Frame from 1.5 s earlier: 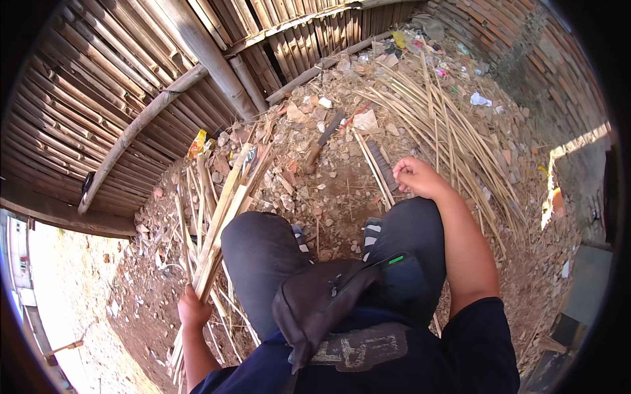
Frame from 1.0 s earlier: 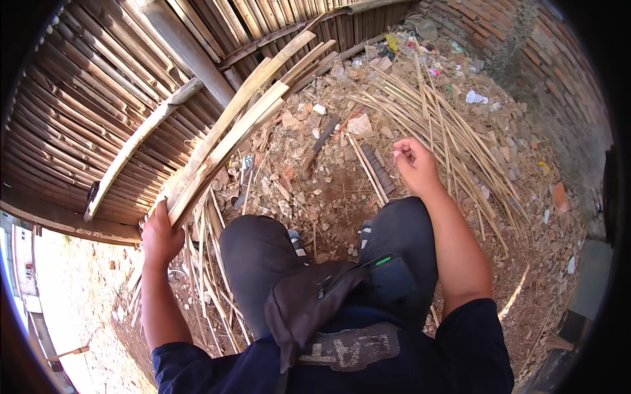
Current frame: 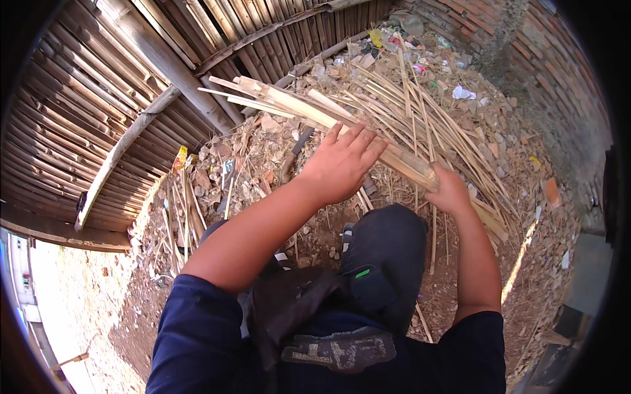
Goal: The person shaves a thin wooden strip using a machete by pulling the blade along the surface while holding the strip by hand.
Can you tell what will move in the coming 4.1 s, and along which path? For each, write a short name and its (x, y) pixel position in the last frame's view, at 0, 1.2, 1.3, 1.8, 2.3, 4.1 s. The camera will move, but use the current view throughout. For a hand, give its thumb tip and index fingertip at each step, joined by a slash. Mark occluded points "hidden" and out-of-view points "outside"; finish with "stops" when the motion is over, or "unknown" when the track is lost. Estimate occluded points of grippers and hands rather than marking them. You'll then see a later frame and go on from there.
bundle of thin bamboo strips: (187, 222) (187, 222) (187, 222) (187, 222) (160, 238) (275, 150)
left hand: (363, 168)/(384, 138) (234, 286)/(204, 280) (233, 285)/(201, 282) (222, 281)/(189, 281) (217, 283)/(201, 286) (224, 189)/(226, 167)
right hand: (429, 195)/(432, 166) (442, 233)/(453, 217) (441, 238)/(452, 222) (437, 245)/(449, 231) (432, 248)/(442, 233) (468, 195)/(480, 175)

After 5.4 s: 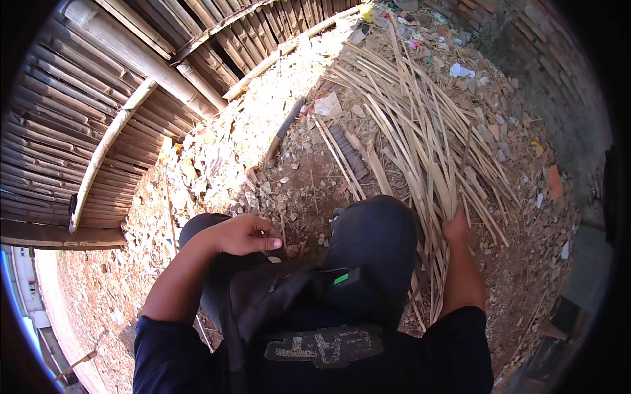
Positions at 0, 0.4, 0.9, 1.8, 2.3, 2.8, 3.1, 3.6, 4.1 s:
machete with wooden handle: hidden hidden (290, 130) (295, 132) (291, 138) (295, 134) (287, 133) (251, 109) (255, 81)
thin flat bamboo strip: hidden hidden hidden hidden hidden (451, 217) (445, 221) (450, 194) (428, 53)
left hand: (278, 247)/(278, 241) (280, 242)/(279, 243) (275, 167)/(266, 162) (291, 173)/(284, 168) (293, 177)/(287, 177) (293, 172)/(293, 169) (279, 158)/(284, 152) (234, 154)/(239, 144) (266, 162)/(263, 161)
right hand: (446, 219)/(458, 204) (379, 216)/(380, 211) (415, 233)/(414, 231) (426, 257)/(429, 256) (427, 252)/(431, 250) (427, 248)/(431, 241) (429, 249)/(432, 243) (441, 228)/(440, 222) (412, 70)/(417, 56)

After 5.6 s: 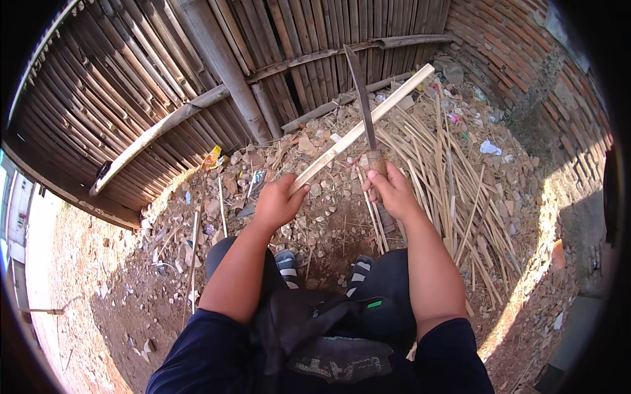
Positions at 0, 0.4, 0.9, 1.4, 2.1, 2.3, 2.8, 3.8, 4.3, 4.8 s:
machete with wooden handle: (367, 113) (335, 123) (303, 153) (322, 144) (355, 123) (305, 162) (309, 158) (301, 163) (318, 147) (322, 150)
thin flat bamboo strip: (347, 140) (329, 142) (323, 156) (329, 163) (317, 169) (315, 169) (318, 167) (324, 163) (331, 160) (336, 159)
left hand: (307, 188)/(294, 187) (304, 183)/(285, 187) (296, 188)/(282, 190) (300, 193)/(286, 198) (285, 199)/(271, 202) (285, 198)/(271, 200) (292, 195)/(282, 193) (297, 192)/(286, 193) (303, 193)/(294, 192) (305, 194)/(296, 192)
right hand: (367, 171)/(364, 173) (357, 187)/(368, 170) (350, 191)/(357, 175) (359, 190)/(363, 172) (365, 182)/(370, 167) (355, 198)/(356, 174) (352, 195)/(351, 174) (350, 195)/(350, 179) (360, 188)/(359, 172) (366, 190)/(367, 177)

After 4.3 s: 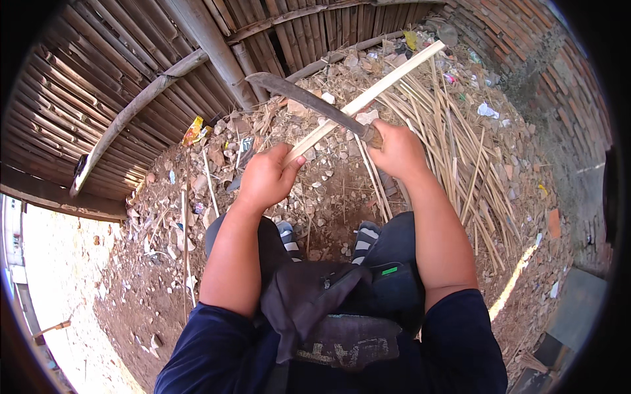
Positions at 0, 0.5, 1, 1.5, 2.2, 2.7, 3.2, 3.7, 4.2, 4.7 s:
machete with wooden handle: (319, 105) (325, 108) (307, 131) (324, 105) (322, 103) (343, 90) (313, 116) (329, 108) (302, 131) (339, 102)
left hand: (306, 158)/(294, 158) (308, 159)/(297, 158) (303, 157)/(292, 156) (302, 154)/(292, 153) (293, 154)/(282, 159) (299, 155)/(285, 162) (302, 157)/(291, 168) (306, 154)/(295, 166) (304, 155)/(300, 165) (307, 157)/(304, 168)
right hand: (370, 151)/(368, 133) (376, 153)/(376, 138) (367, 158)/(368, 141) (374, 147)/(375, 131) (375, 147)/(373, 131) (380, 148)/(378, 131) (371, 152)/(369, 133) (376, 150)/(378, 138) (370, 150)/(370, 138) (382, 148)/(379, 127)

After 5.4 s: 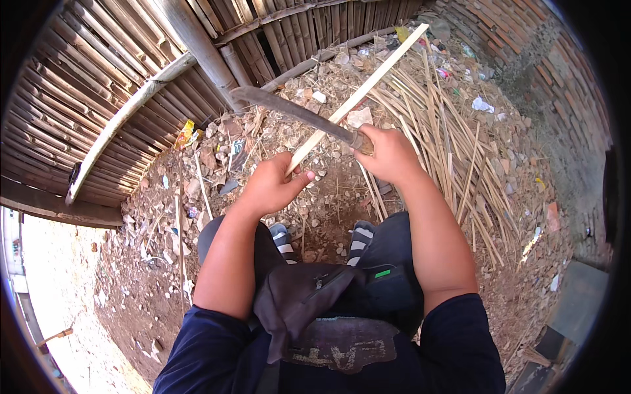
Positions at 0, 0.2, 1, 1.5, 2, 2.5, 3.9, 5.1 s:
machete with wooden handle: (307, 116) (331, 91) (365, 72) (307, 110) (311, 122) (320, 105) (361, 70) (404, 68)
left hand: (308, 177)/(291, 177) (304, 185)/(288, 182) (306, 178)/(288, 176) (308, 174)/(289, 173) (305, 181)/(287, 178) (309, 173)/(289, 172) (299, 173)/(278, 179) (294, 169)/(279, 171)
right hand: (361, 152)/(361, 131) (373, 145)/(373, 127) (385, 131)/(386, 118) (360, 148)/(359, 129) (368, 150)/(369, 135) (364, 153)/(363, 133) (382, 132)/(383, 119) (400, 126)/(405, 112)

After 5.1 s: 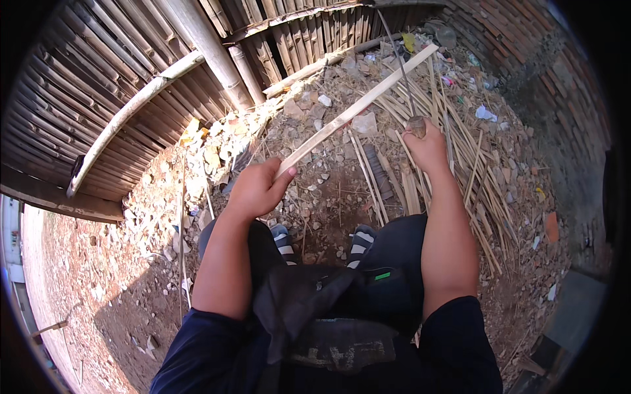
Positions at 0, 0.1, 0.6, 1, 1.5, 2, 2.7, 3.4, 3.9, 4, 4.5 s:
machete with wooden handle: (403, 74) (328, 101) (305, 118) (323, 100) (305, 123) (310, 119) (269, 182) (311, 104) (296, 137) (344, 88) (360, 69)
thin flat bamboo strip: (333, 125) (333, 121) (321, 112) (325, 124) (332, 130) (319, 145) (258, 209) (303, 117) (319, 128) (324, 124) (342, 142)
left hand: (293, 172)/(279, 174) (297, 165)/(284, 164) (282, 156)/(273, 154) (298, 169)/(276, 171) (303, 178)/(283, 177) (267, 202)/(254, 211) (216, 277)/(206, 278) (265, 167)/(246, 178) (290, 175)/(269, 178) (289, 176)/(267, 178) (285, 195)/(267, 166)
right hand: (398, 131)/(403, 117) (371, 143)/(378, 125) (356, 155)/(358, 134) (357, 147)/(360, 128) (356, 153)/(361, 139) (355, 164)/(358, 151) (329, 195)/(321, 183) (354, 153)/(355, 131) (352, 157)/(357, 139) (366, 143)/(375, 131) (343, 139)/(342, 131)

